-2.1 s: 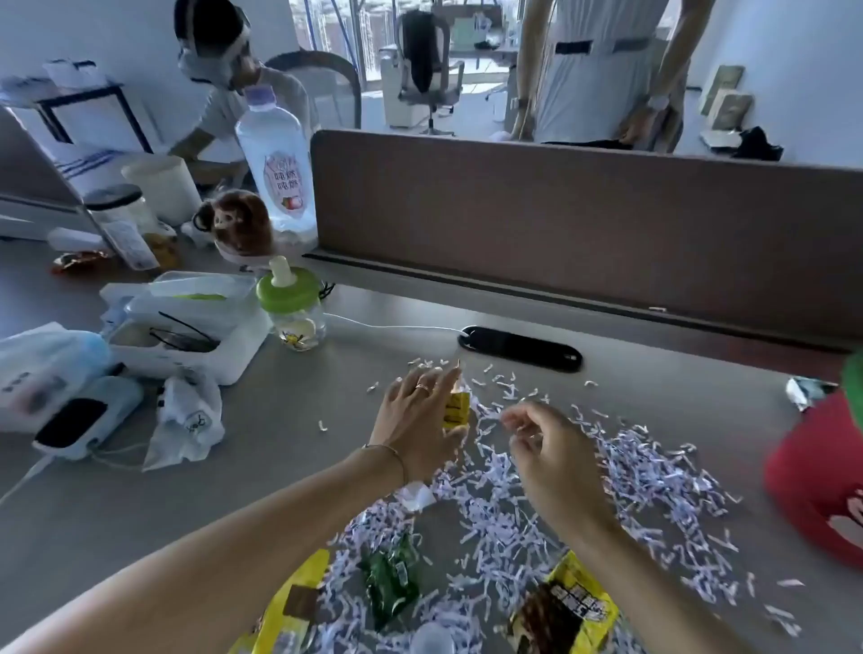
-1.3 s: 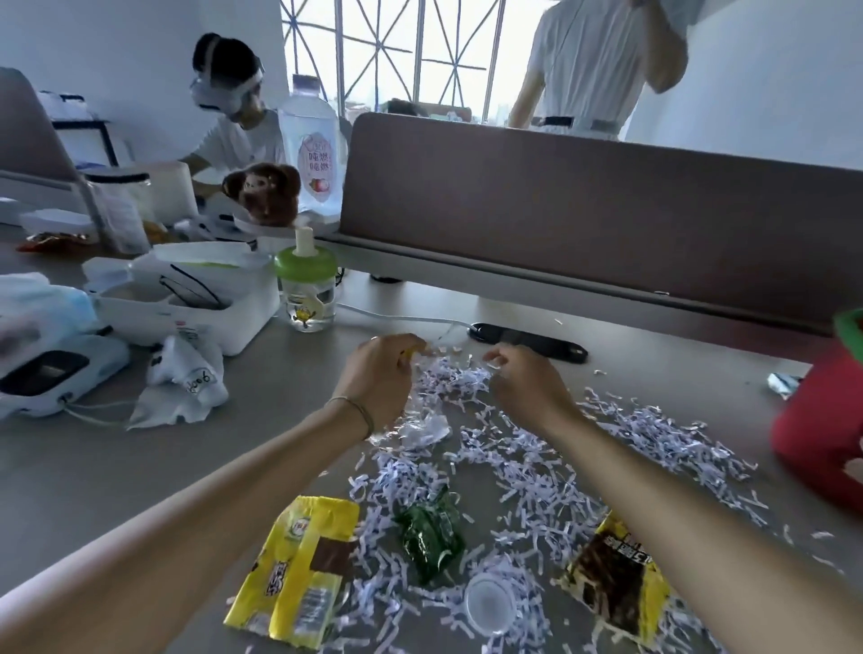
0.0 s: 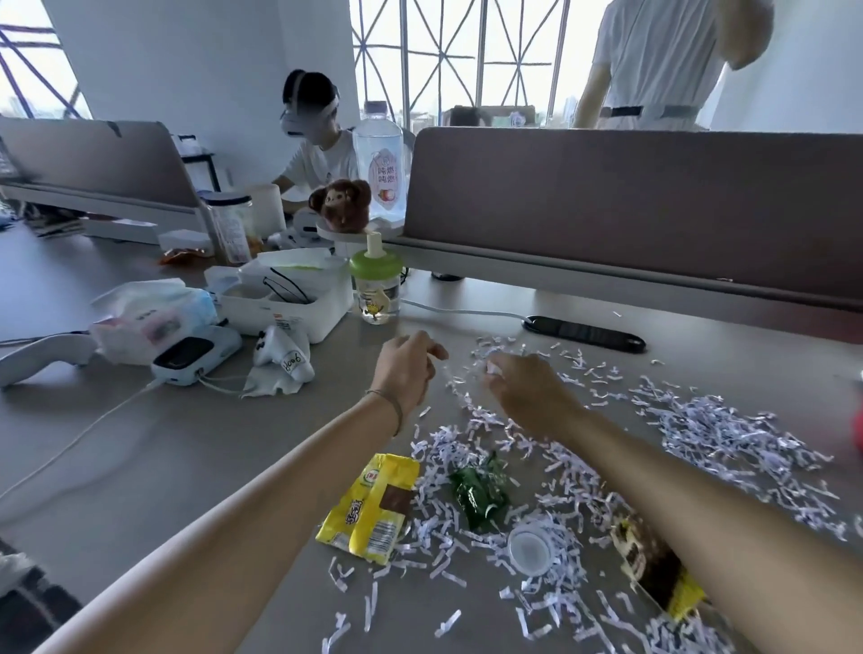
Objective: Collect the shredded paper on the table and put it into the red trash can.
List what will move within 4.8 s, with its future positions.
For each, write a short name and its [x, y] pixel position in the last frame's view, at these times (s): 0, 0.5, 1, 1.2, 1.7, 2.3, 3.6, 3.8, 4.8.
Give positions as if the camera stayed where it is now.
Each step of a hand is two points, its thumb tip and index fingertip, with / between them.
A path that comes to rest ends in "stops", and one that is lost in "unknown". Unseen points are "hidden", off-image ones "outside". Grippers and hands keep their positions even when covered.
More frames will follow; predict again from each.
clear plastic wrapper: hidden [833, 273] outside outside hidden hidden hidden hidden hidden
yellow and dark brown snack bag: [657, 569] [657, 569] [657, 569] [657, 569] [657, 569] [657, 569] [655, 487] [603, 476] [604, 410]
handful of shredded paper: hidden hidden hidden hidden hidden hidden [806, 611] [806, 611] [729, 497]
left hand: [424, 346]/[443, 359] [679, 287]/[665, 323] outside outside outside outside [648, 477]/[647, 483] [578, 463]/[601, 463] [600, 415]/[595, 431]
right hand: [494, 373]/[492, 381] [828, 289]/[820, 316] outside outside outside outside [786, 528]/[749, 493] [701, 515]/[698, 462] [700, 485]/[716, 505]

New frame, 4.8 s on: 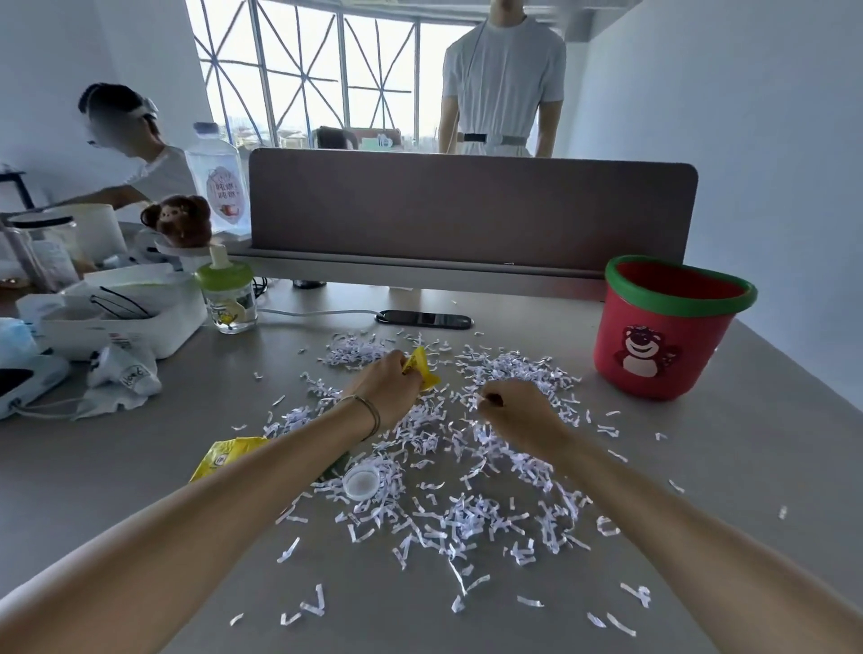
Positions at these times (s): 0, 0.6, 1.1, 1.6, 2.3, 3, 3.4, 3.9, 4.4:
yellow and dark brown snack bag: [419, 367] [526, 244] [594, 231] [643, 230] hidden hidden hidden hidden hidden
green wrapper: [334, 468] [334, 468] [334, 468] [334, 468] [334, 468] [334, 468] [334, 468] [324, 448] [286, 419]
handful of shredded paper: [483, 402] [605, 229] [665, 224] hidden hidden hidden hidden hidden hidden
left hand: [415, 371]/[410, 382] [508, 226]/[510, 261] [578, 212]/[569, 248] [638, 211]/[623, 235] [700, 283]/[676, 259] [477, 318]/[474, 301] [364, 411]/[366, 380] [337, 447]/[336, 431] [322, 407]/[306, 417]
right hand: [489, 409]/[499, 420] [598, 237]/[612, 260] [663, 225]/[685, 237] [680, 257]/[672, 272] [744, 257]/[709, 264] [501, 331]/[487, 310] [408, 392]/[396, 374] [358, 466]/[367, 423] [355, 465]/[361, 450]

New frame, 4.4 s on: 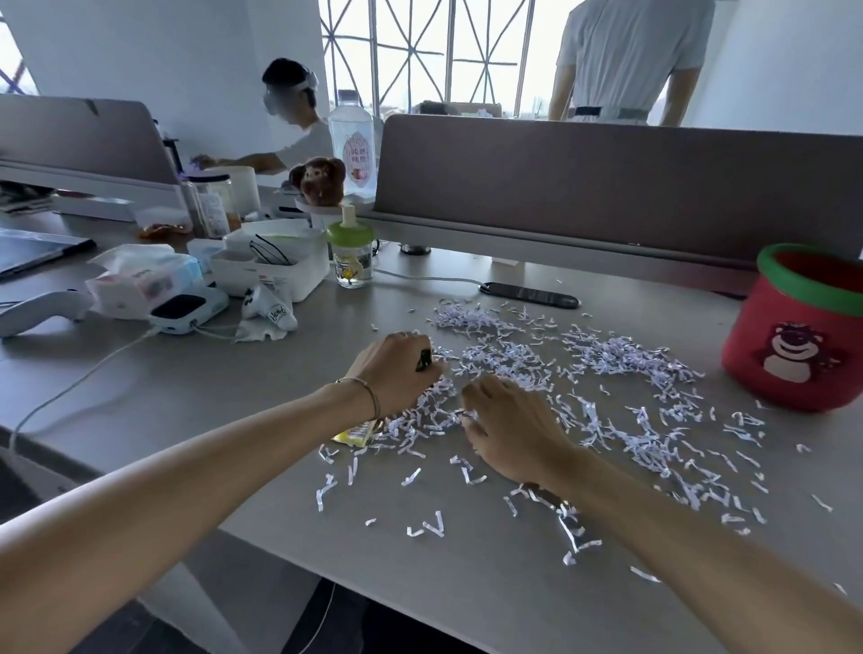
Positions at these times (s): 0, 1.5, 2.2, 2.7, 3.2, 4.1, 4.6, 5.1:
green wrapper: [423, 360] [753, 193] [838, 238] hidden hidden hidden hidden hidden
yellow snack bag: [356, 433] [356, 433] [356, 433] [356, 433] [356, 433] [374, 402] [354, 370] [332, 348]
handful of shredded paper: hidden hidden hidden hidden [417, 383] [417, 383] [407, 380] [397, 384]
left hand: [440, 359]/[424, 366] [765, 186]/[733, 213] [846, 240]/[833, 228] [716, 263]/[761, 249] [496, 291]/[499, 275] [342, 402]/[353, 375] [366, 374]/[356, 368] [334, 363]/[343, 359]
right hand: [465, 417]/[470, 406] [834, 194]/[859, 218] outside [766, 260]/[753, 256] [527, 305]/[513, 285] [402, 393]/[412, 353] [392, 391]/[409, 352] [391, 385]/[406, 386]

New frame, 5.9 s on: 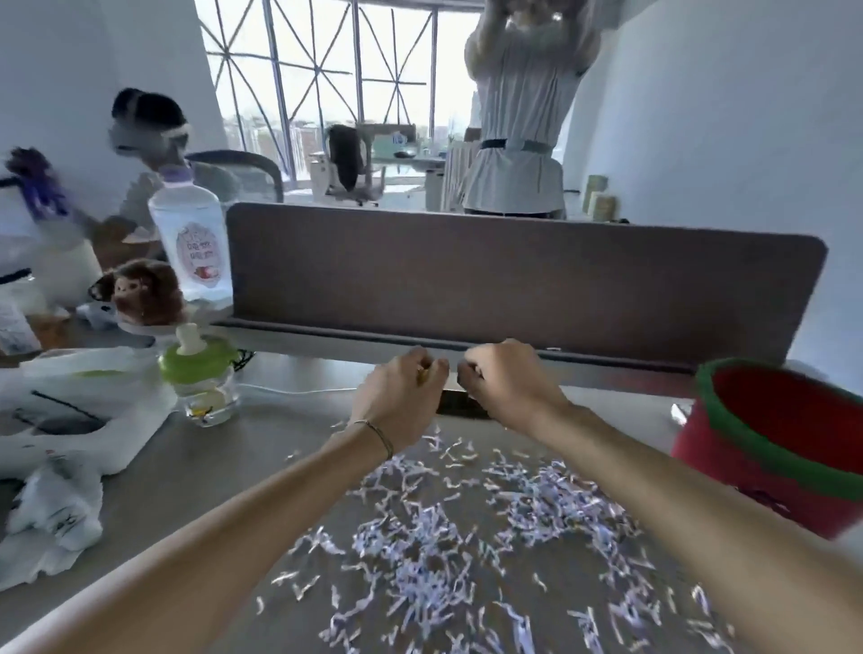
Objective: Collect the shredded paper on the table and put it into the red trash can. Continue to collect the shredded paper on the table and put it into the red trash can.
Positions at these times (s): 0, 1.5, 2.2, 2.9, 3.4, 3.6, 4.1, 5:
handful of shredded paper: hidden hidden hidden outside [495, 609] [515, 603] [462, 552] hidden
handful of shredded paper: [556, 502] [556, 502] [556, 502] [556, 502] [556, 502] [556, 502] [513, 508] [553, 511]
left hand: [439, 358]/[426, 386] [826, 357]/[787, 377] [758, 459]/[770, 438] outside [531, 636]/[495, 559] [529, 611]/[504, 597] [463, 549]/[431, 567] [504, 498]/[485, 530]
right hand: [457, 362]/[488, 388] [833, 392]/[808, 396] outside/[825, 436] outside outside/[596, 579] [575, 618]/[574, 521] [499, 544]/[493, 501] [551, 522]/[583, 546]

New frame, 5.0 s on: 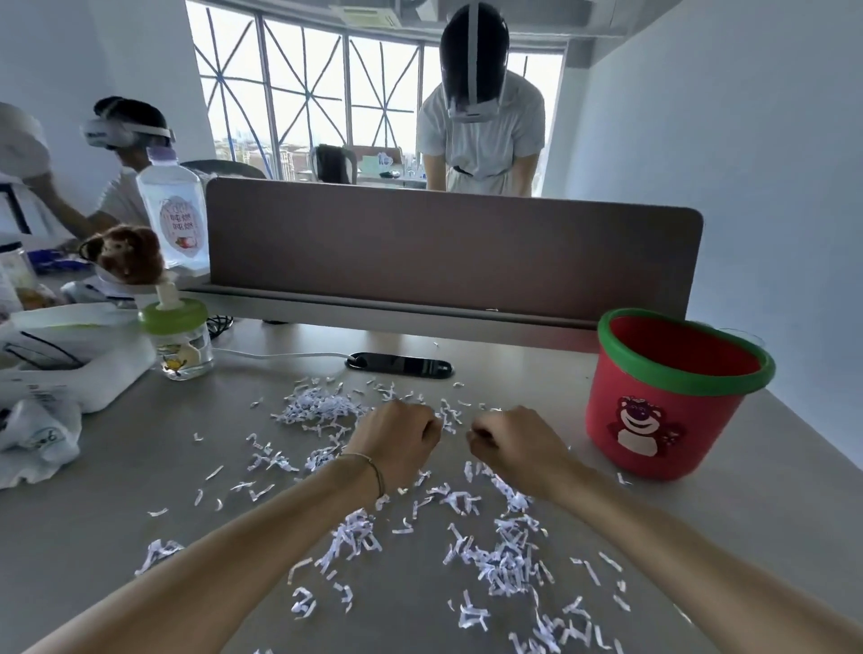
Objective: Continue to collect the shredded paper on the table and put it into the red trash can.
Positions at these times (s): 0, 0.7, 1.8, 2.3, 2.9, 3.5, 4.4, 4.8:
handful of shredded paper: hidden [580, 291] [692, 312] [691, 325] hidden hidden hidden hidden
handful of shredded paper: [480, 434] [627, 297] hidden hidden hidden hidden hidden hidden
handful of shredded paper: [320, 406] [320, 406] [320, 406] [320, 406] [320, 406] [320, 406] [378, 441] [328, 428]
handful of shredded paper: hidden hidden hidden hidden hidden hidden [438, 420] [397, 419]
left hand: [435, 415]/[416, 440] [578, 267]/[551, 292] [702, 282]/[681, 308] [698, 305]/[693, 320] [624, 320]/[621, 314] [403, 394]/[396, 367] [395, 433]/[379, 442] [339, 420]/[316, 436]
right hand: [473, 434]/[497, 450] [632, 269]/[657, 290] [758, 324]/[729, 336] [757, 324]/[729, 337] [656, 302]/[629, 309] [482, 402]/[463, 386] [459, 415]/[458, 385] [386, 424]/[387, 399]

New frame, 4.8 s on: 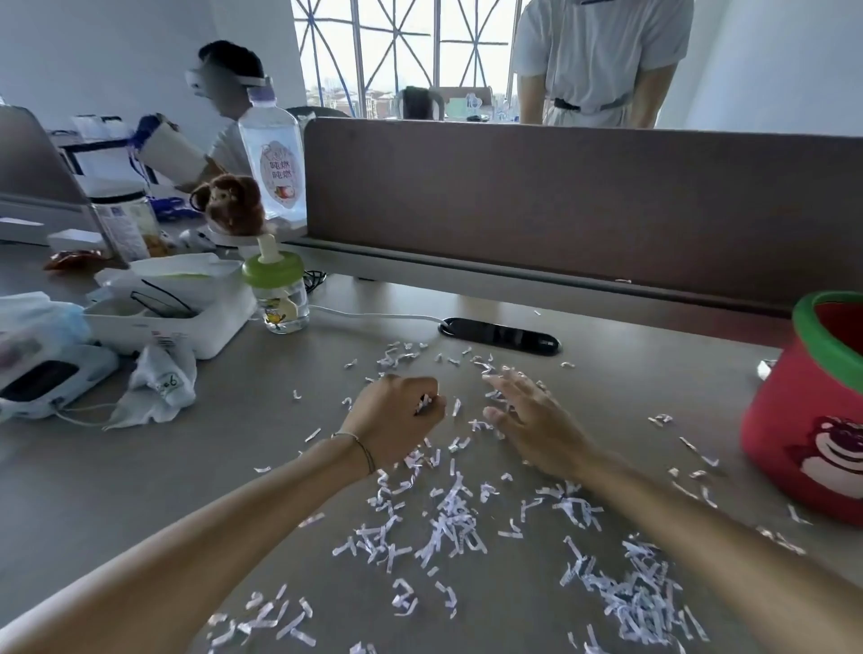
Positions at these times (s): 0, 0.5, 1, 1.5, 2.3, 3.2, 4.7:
handful of shredded paper: [425, 402] [336, 436] [340, 443] [477, 402] [839, 295] outside hidden
handful of shredded paper: [499, 399] [388, 462] [403, 461] [546, 406] outside hidden hidden
left hand: [438, 396]/[415, 411] [351, 429]/[330, 448] [354, 434]/[331, 458] [444, 385]/[421, 412] [806, 259]/[761, 298] outside [688, 420]/[699, 406]
right hand: [488, 405]/[487, 375] [366, 494]/[367, 437] [407, 457]/[433, 464] [472, 401]/[515, 426] outside outside [759, 514]/[726, 477]

